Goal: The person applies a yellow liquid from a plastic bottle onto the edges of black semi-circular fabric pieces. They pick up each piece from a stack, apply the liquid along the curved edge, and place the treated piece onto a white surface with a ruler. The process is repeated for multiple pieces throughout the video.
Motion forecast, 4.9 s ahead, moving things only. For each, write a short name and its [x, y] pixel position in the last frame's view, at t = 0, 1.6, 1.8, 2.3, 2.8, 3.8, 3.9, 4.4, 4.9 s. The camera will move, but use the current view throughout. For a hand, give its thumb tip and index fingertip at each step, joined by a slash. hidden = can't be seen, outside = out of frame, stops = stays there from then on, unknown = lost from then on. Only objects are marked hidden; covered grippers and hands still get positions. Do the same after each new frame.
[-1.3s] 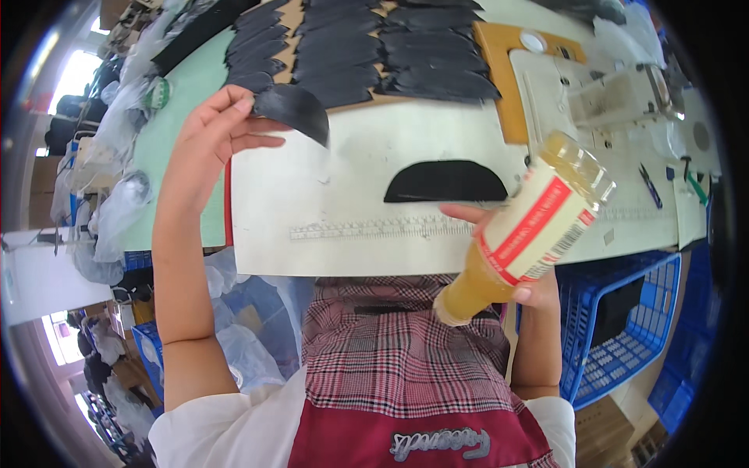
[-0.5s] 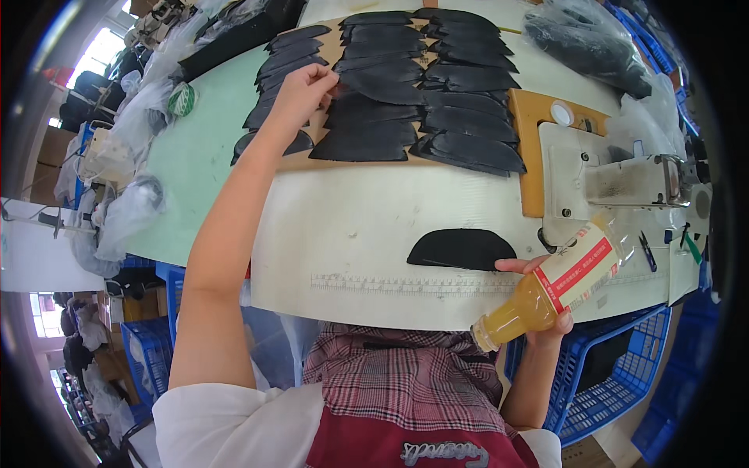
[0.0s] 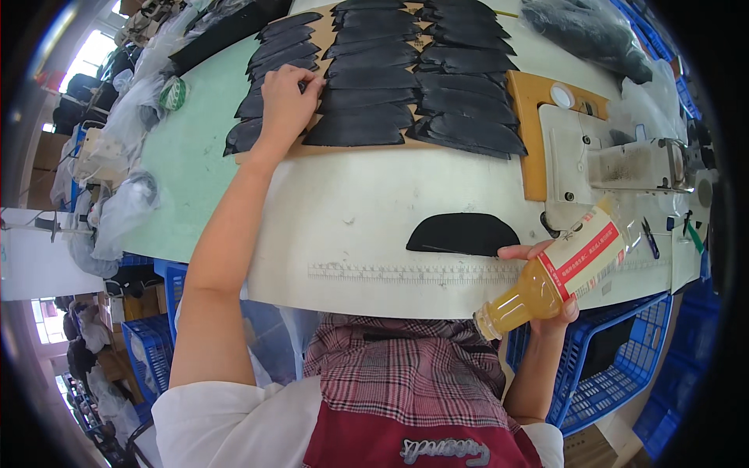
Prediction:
plastic bottle of yellow liquid with red and cream label: [565, 269] [594, 284] [593, 281] [574, 226] [516, 223] [529, 183] [565, 195] [627, 263] [594, 268]
left hand: [320, 80]/[316, 80] [478, 252]/[477, 207] [465, 243]/[454, 206] [410, 238]/[405, 235] [420, 238]/[415, 236] [413, 239]/[405, 238] [412, 240]/[405, 239] [397, 244]/[396, 234] [417, 244]/[416, 216]
right hand: [575, 306]/[536, 247] [609, 315]/[572, 250] [609, 312]/[572, 248] [523, 246]/[542, 211] [443, 261]/[453, 218] [455, 239]/[481, 198] [493, 239]/[521, 201] [627, 281]/[608, 226] [609, 291]/[577, 227]

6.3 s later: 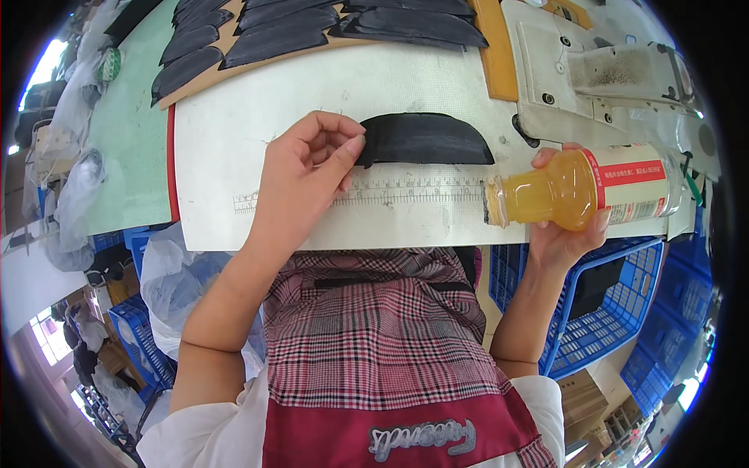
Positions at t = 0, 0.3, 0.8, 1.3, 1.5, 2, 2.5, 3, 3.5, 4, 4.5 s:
plastic bottle of yellow liquid with red and cream label: [591, 185] [590, 186] [587, 186] [590, 188] [590, 186] [590, 194] [550, 214] [567, 171] [559, 181] [558, 177] [556, 103]
black semicircular fabric piece: [423, 139] [421, 139] [422, 138] [422, 138] [427, 136] [436, 137] [427, 107] [212, 40] outside [292, 14] [292, 14]
left hand: [357, 142]/[359, 137] [344, 149]/[351, 137] [341, 149]/[345, 139] [365, 161]/[354, 159] [373, 169]/[364, 164] [383, 136]/[375, 145] [342, 72]/[394, 88] [145, 47]/[191, 34] outside [236, 34]/[225, 36] [349, 152]/[342, 149]
right hand: [611, 215]/[567, 139] [609, 215]/[566, 137] [606, 215]/[561, 142] [607, 217]/[564, 141] [607, 219]/[564, 143] [612, 230]/[559, 150] [538, 271]/[500, 179] [573, 221]/[521, 146] [578, 226]/[518, 148] [583, 221]/[521, 144] [506, 117]/[512, 84]

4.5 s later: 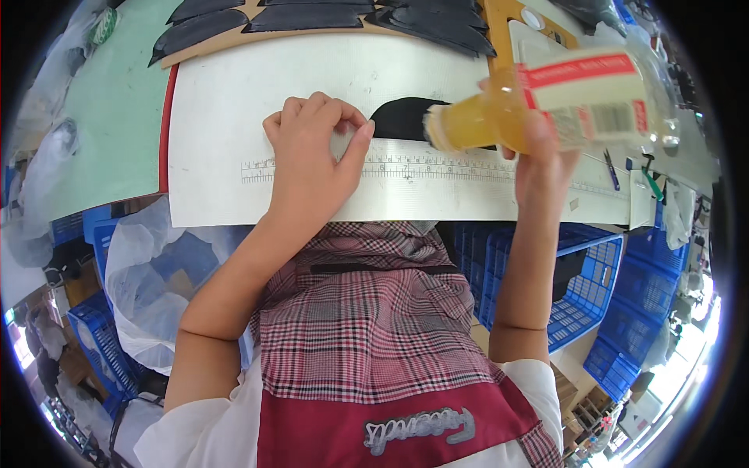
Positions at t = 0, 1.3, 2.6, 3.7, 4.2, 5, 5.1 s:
plastic bottle of yellow liquid with red and cream label: [556, 108] [482, 43] [570, 178] [568, 182] [541, 167] [541, 158] [540, 158]
black semicircular fabric piece: [412, 119] [412, 119] [412, 119] [451, 115] outside [318, 15] [314, 18]
left hand: [363, 133]/[355, 130] [367, 132]/[362, 131] [401, 134]/[391, 105] [415, 89]/[417, 93] outside [266, 17]/[264, 16] [263, 25]/[258, 21]
right hand: [522, 113]/[519, 90] [407, 105]/[438, 59] [588, 197]/[547, 140] [580, 214]/[528, 144] [547, 206]/[502, 143] [560, 194]/[501, 139] [558, 194]/[502, 139]

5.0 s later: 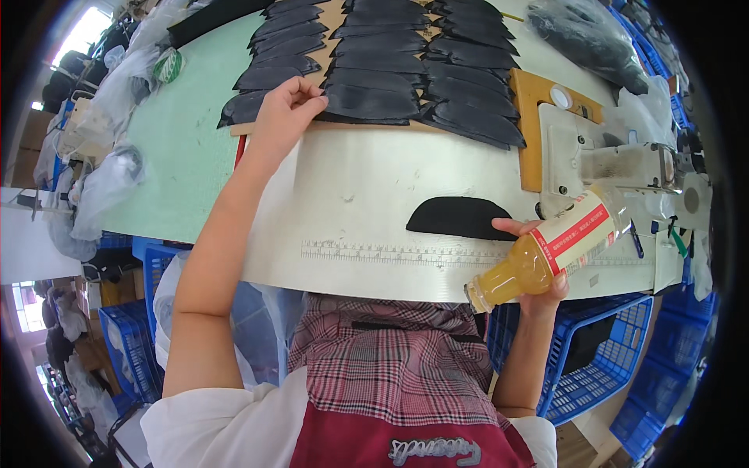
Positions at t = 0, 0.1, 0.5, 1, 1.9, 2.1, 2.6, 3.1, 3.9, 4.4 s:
plastic bottle of yellow liquid with red and cream label: [556, 246] [555, 245] [555, 244] [576, 227] [532, 189] [601, 221] [513, 157] [584, 211] [619, 260] [594, 251]
left hand: [323, 99]/[320, 97] [320, 106]/[315, 101] [316, 102]/[314, 100] [393, 216]/[390, 208] [407, 222]/[404, 219] [405, 222]/[402, 221] [406, 222]/[402, 221] [405, 222]/[401, 221] [402, 217]/[403, 206] [432, 222]/[429, 198]
right hand: [568, 280]/[524, 227] [566, 280]/[525, 226] [563, 284]/[526, 226] [577, 247]/[546, 191] [458, 235]/[485, 194] [544, 237]/[574, 211] [444, 199]/[472, 169] [520, 230]/[549, 203] [630, 272]/[607, 224] [607, 271]/[577, 219]

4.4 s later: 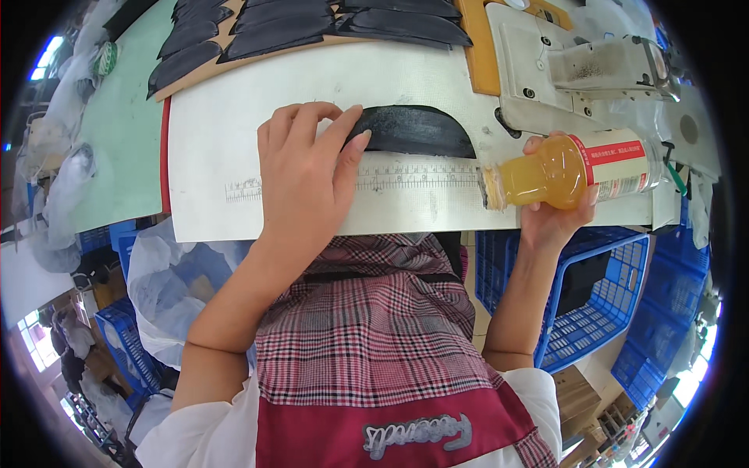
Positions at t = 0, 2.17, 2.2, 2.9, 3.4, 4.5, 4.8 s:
plastic bottle of yellow liquid with red and cream label: [582, 167] [573, 167] [573, 169] [577, 168] [576, 164] [530, 81] [525, 78]
black semicircular fabric piece: [408, 131] [406, 130] [407, 130] [421, 137] [384, 140] outside outside
left hand: [361, 140]/[355, 113] [346, 144]/[338, 139] [347, 145]/[340, 140] [355, 175]/[353, 165] [320, 135]/[319, 146] outside outside
right hand: [601, 192]/[555, 131] [595, 193]/[544, 131] [596, 194]/[544, 131] [598, 194]/[548, 132] [597, 182]/[547, 127] [570, 98]/[507, 72] [565, 96]/[503, 65]

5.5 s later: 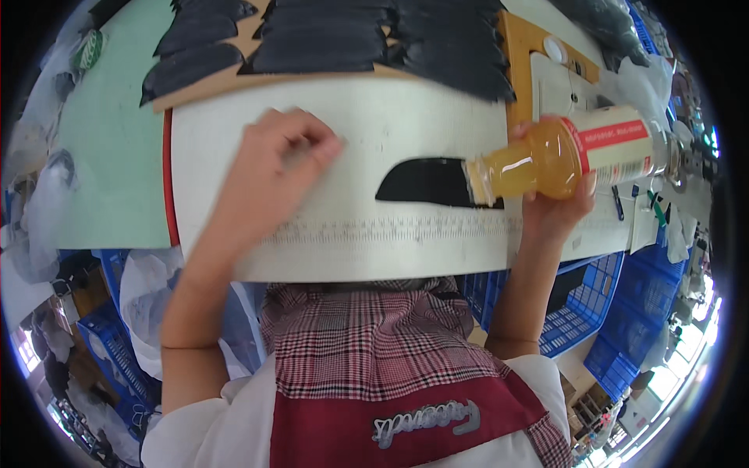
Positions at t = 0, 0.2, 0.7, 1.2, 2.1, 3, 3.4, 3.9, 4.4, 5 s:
plastic bottle of yellow liquid with red and cream label: [576, 156] [570, 174] [518, 161] [582, 208] [564, 186] [542, 134] [627, 221] [573, 221] stops
black semicircular fabric piece: [433, 183] [433, 183] [433, 183] [433, 183] [433, 183] [433, 183] [433, 183] [447, 187] [450, 190] [438, 185]
left hand: [326, 144]/[316, 141] [368, 185]/[358, 182] [378, 183]/[370, 179] [377, 184]/[372, 183] [376, 187]/[369, 189] [373, 189]/[365, 189] [373, 193]/[367, 189] [400, 191]/[392, 161] [394, 188]/[396, 160] [399, 202]/[393, 162]
right hand: [599, 183]/[539, 116] [573, 193]/[543, 128] [415, 200]/[453, 164] [505, 214]/[545, 187] [465, 206]/[506, 166] [466, 178]/[504, 121] [601, 226]/[608, 191] [580, 245]/[555, 182] [589, 250]/[555, 181] [594, 247]/[557, 179]

